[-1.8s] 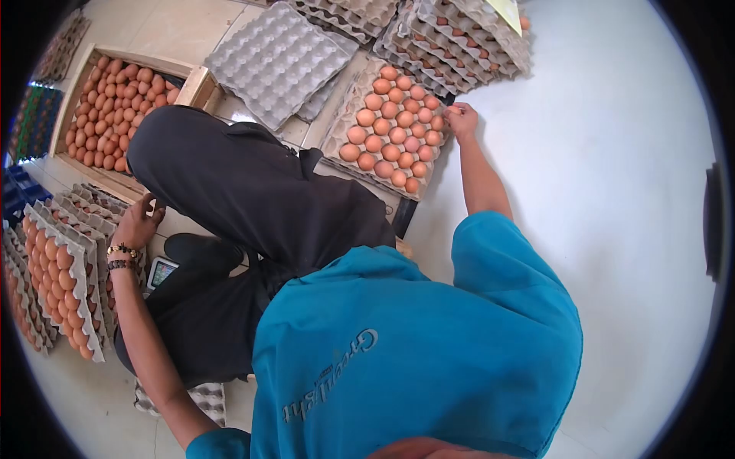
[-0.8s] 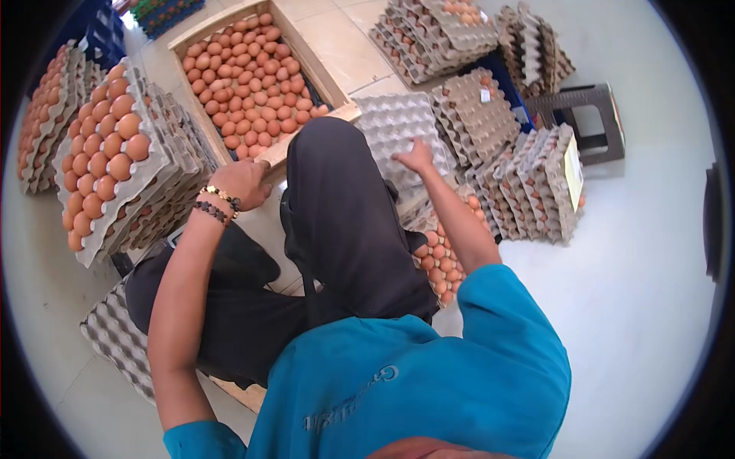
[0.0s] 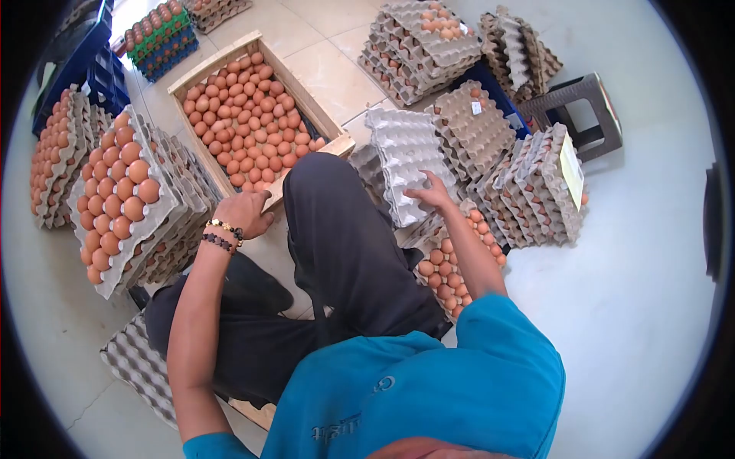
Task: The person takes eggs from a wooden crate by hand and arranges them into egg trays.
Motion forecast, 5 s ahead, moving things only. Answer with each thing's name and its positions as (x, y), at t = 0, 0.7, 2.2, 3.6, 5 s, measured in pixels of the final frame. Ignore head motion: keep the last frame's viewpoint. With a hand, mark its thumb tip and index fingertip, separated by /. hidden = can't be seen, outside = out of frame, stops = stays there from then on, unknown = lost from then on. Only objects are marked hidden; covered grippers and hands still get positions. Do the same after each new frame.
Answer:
gray pulp egg tray: (408, 164) (381, 149) hidden (412, 192) (560, 239)
gray pulp egg tray: hidden (366, 148) hidden (326, 167) (338, 165)
left hand: (268, 215)/(263, 197) (381, 162)/(367, 158) unknown
right hand: (404, 194)/(420, 170) (385, 204)/(388, 165) unknown

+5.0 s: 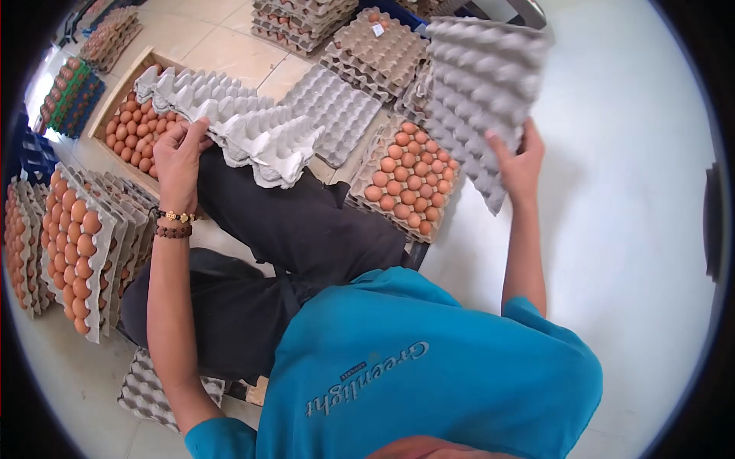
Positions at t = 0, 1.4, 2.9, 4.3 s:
gray pulp egg tray: (482, 101) (411, 175) (350, 185) (350, 185)
gray pulp egg tray: (232, 120) (244, 111) (263, 96) (263, 96)
left hand: (202, 119)/(206, 131) (211, 120)/(212, 132) (240, 172)/(242, 165) (220, 177)/(219, 173)
right hand: (489, 132)/(502, 113) (387, 162)/(402, 138) (200, 133)/(198, 132) (197, 187)/(188, 185)

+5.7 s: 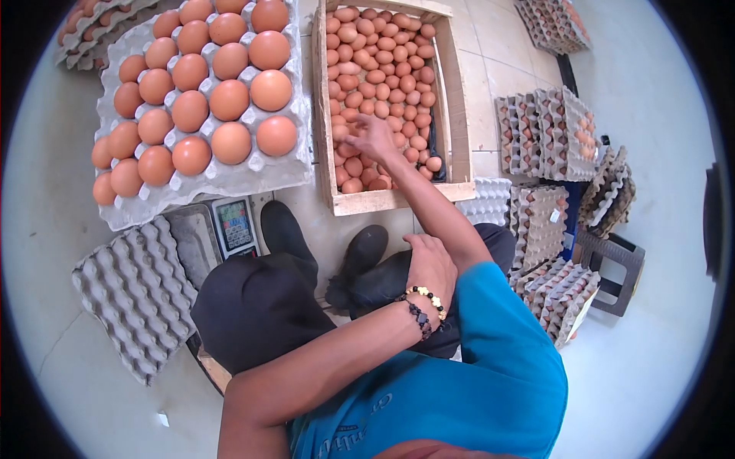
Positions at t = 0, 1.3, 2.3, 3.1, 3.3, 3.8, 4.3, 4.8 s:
pale brown egg: hidden (411, 196) (567, 400) (546, 170) hidden hidden hidden hidden
reddish brown egg: hidden (429, 218) hidden hidden hidden hidden outside (97, 116)
left hand: (436, 265)/(429, 249) (443, 332)/(437, 310) (543, 403)/(588, 340) (536, 141)/(532, 126) (531, 132)/(529, 122) (566, 208)/(551, 204) (443, 265)/(436, 252) (448, 269)/(437, 252)
right hand: (348, 136)/(356, 125) (451, 208)/(403, 156) (557, 418)/(600, 375) (547, 191)/(545, 164) (425, 160)/(437, 155) (400, 136)/(405, 139) outside (92, 101)/(85, 96)

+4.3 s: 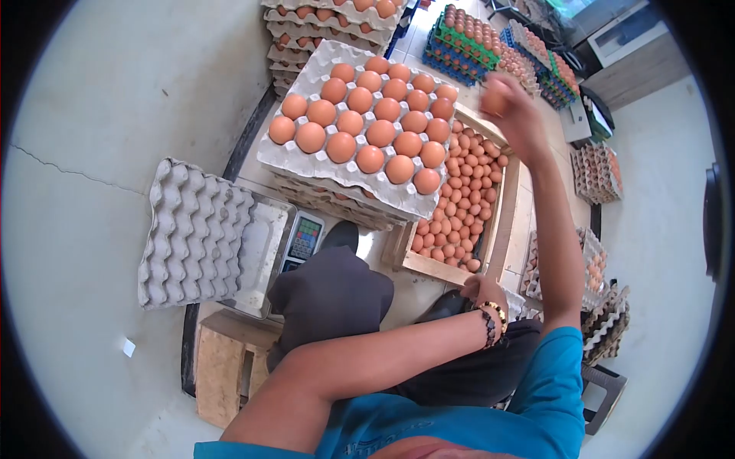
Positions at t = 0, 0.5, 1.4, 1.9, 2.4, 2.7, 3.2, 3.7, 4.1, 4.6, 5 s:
reddish brown egg: (494, 103) (312, 79) (306, 85) stops
light brown egg: hidden hidden hidden hidden hidden (421, 232) (444, 223) (461, 107) (353, 52) stops
left hand: (481, 313)/(476, 306) (479, 322)/(473, 310) (488, 324)/(483, 311) (461, 329)/(456, 316) (456, 326)/(448, 316) (455, 325)/(449, 315) (455, 327)/(450, 315) (475, 320)/(471, 306) (473, 319)/(469, 307) (472, 317)/(466, 307) (460, 319)/(453, 308)
right hand: (507, 95)/(491, 82) (332, 69)/(323, 59) (340, 65)/(334, 53) (425, 228)/(424, 224) (400, 253)/(399, 249) (424, 221)/(409, 225) (451, 209)/(439, 206) (470, 107)/(465, 87) (353, 55)/(357, 39) (484, 124)/(477, 134) (418, 230)/(422, 211)

